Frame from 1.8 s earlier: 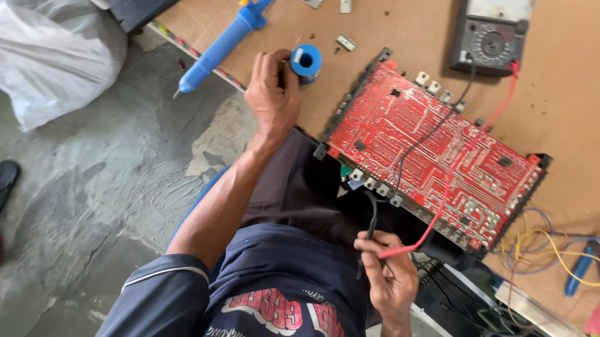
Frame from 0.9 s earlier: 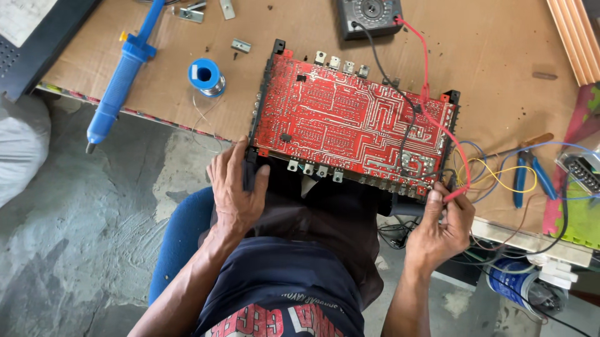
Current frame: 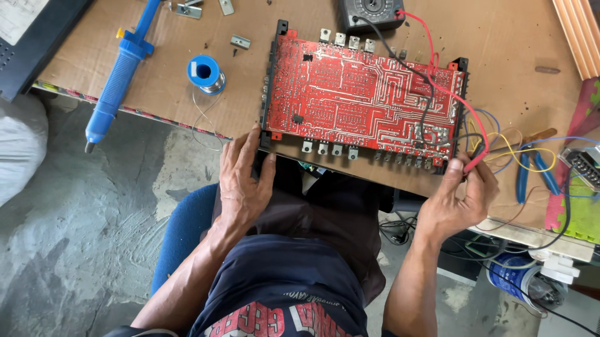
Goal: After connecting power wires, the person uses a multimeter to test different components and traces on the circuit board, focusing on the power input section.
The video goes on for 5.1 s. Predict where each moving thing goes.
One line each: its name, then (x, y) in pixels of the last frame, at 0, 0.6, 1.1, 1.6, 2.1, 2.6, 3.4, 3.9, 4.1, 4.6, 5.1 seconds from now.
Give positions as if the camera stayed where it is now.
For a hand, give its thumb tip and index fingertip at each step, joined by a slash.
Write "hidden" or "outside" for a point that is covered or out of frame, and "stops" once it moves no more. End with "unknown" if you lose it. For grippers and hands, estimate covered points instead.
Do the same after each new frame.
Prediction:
red multimeter probe: (473, 163) (420, 176) (312, 180) (276, 184) (287, 211) (323, 282) (311, 240) (327, 236) (381, 230) (388, 171) (381, 169)
black multimeter probe: (475, 153) (395, 174) (326, 192) (410, 224) (322, 253) (351, 197) (310, 228) (306, 231) (279, 206) (315, 162) (324, 160)
left hand: (270, 156)/(257, 129) (308, 203)/(311, 184) (319, 189)/(329, 183) (280, 191)/(299, 190) (289, 220)/(295, 232) (324, 293)/(309, 297) (309, 250)/(310, 233) (313, 251)/(316, 256) (293, 221)/(303, 215) (332, 159)/(331, 142) (343, 156)/(344, 144)
right hand: (460, 161)/(463, 156) (406, 178)/(406, 176) (320, 230)/(327, 201) (407, 251)/(425, 209) (314, 269)/(312, 271) (344, 215)/(337, 212) (303, 254)/(295, 218) (326, 240)/(306, 223) (418, 222)/(381, 209) (373, 158)/(381, 152) (362, 156)/(370, 154)

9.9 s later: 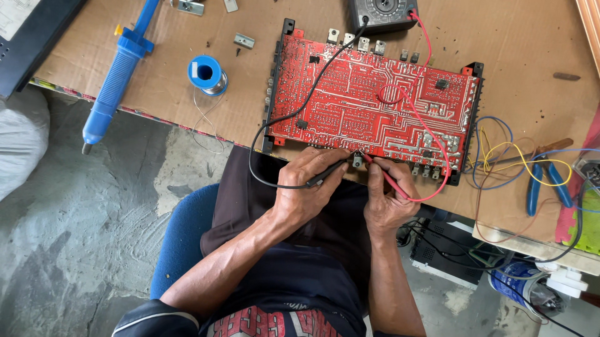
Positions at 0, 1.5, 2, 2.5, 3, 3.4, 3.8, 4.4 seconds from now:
red multimeter probe: (387, 177) (378, 177) (379, 176) (378, 176) (381, 180) (371, 179) stops
black multimeter probe: (327, 171) (321, 173) (321, 171) (321, 172) (311, 175) stops
left hand: (345, 165)/(348, 153) (341, 165)/(344, 155) (340, 164)/(342, 153) (340, 164)/(343, 152) (334, 166)/(335, 153) (327, 166)/(328, 153) stops
right hand: (373, 163)/(377, 162) (362, 162)/(369, 161) (363, 162)/(369, 161) (362, 162)/(368, 161) (365, 163)/(372, 161) (354, 164)/(360, 161) stops

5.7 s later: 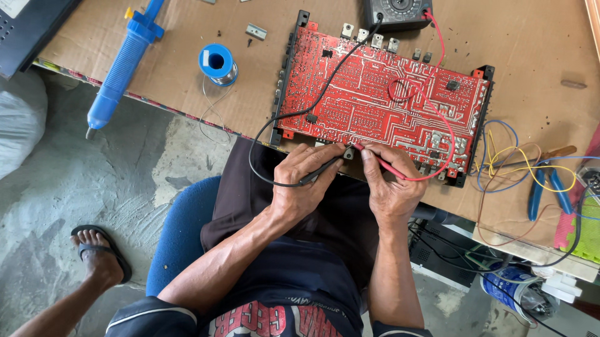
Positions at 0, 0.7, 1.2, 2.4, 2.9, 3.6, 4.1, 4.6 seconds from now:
red multimeter probe: (382, 162) (381, 164) (368, 169) stops
black multimeter probe: (322, 168) (317, 172) (303, 168) stops
left hand: (341, 161)/(344, 150) (340, 164)/(342, 151) (324, 159)/(324, 147) stops
right hand: (363, 148)/(368, 147) (362, 152)/(368, 152) (350, 153)/(355, 151) stops

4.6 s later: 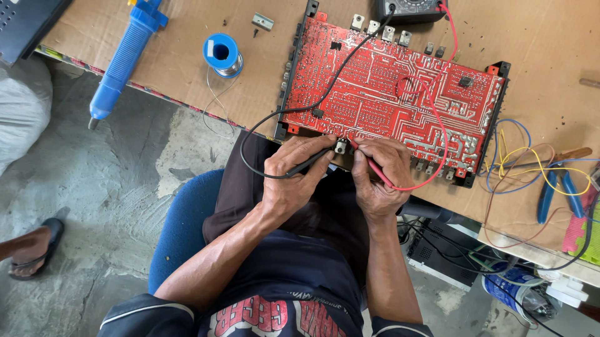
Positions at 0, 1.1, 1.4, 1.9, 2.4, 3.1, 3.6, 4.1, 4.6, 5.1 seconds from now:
red multimeter probe: (373, 165) (367, 163) (358, 158) (356, 158) (360, 158) stops
black multimeter probe: (308, 162) (289, 160) stops
left hand: (333, 153)/(334, 140) (312, 148)/(310, 136) (313, 148)/(311, 136) (312, 148)/(312, 137) (313, 147)/(312, 138) (313, 147)/(313, 138) stops
right hand: (355, 150)/(361, 148) (343, 146)/(349, 142) (336, 145)/(341, 139) (336, 144)/(340, 138) (339, 145)/(344, 141) stops

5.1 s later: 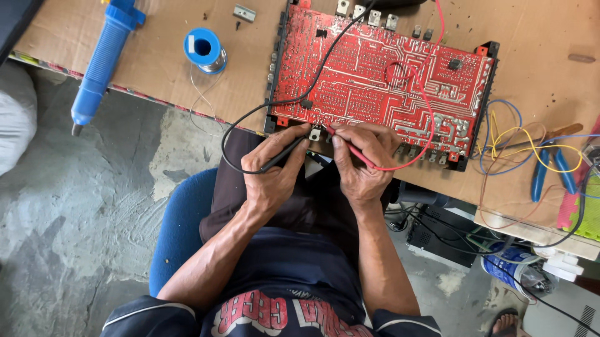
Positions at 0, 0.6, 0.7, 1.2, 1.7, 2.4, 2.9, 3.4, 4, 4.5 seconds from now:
red multimeter probe: (353, 150) (371, 151) (409, 159) (493, 152) (473, 159) (485, 188) (495, 155) stops
black multimeter probe: (283, 154) (291, 155) (297, 156) (370, 162) (354, 152) (367, 169) (368, 161) (356, 149) (353, 147) (351, 146)
left hand: (308, 139)/(307, 128) (316, 143)/(312, 128) (323, 144)/(319, 128) (394, 153)/(395, 140) (385, 142)/(388, 127) (397, 158)/(382, 150) (390, 139)/(390, 155) stops
right hand: (332, 135)/(336, 132) (351, 137)/(355, 133) (389, 141)/(392, 137) (487, 132)/(485, 131) (468, 139)/(468, 136) (489, 166)/(473, 195) (434, 169)/(422, 172) (417, 158)/(410, 169) (401, 148)/(396, 166) (402, 146)/(396, 164)

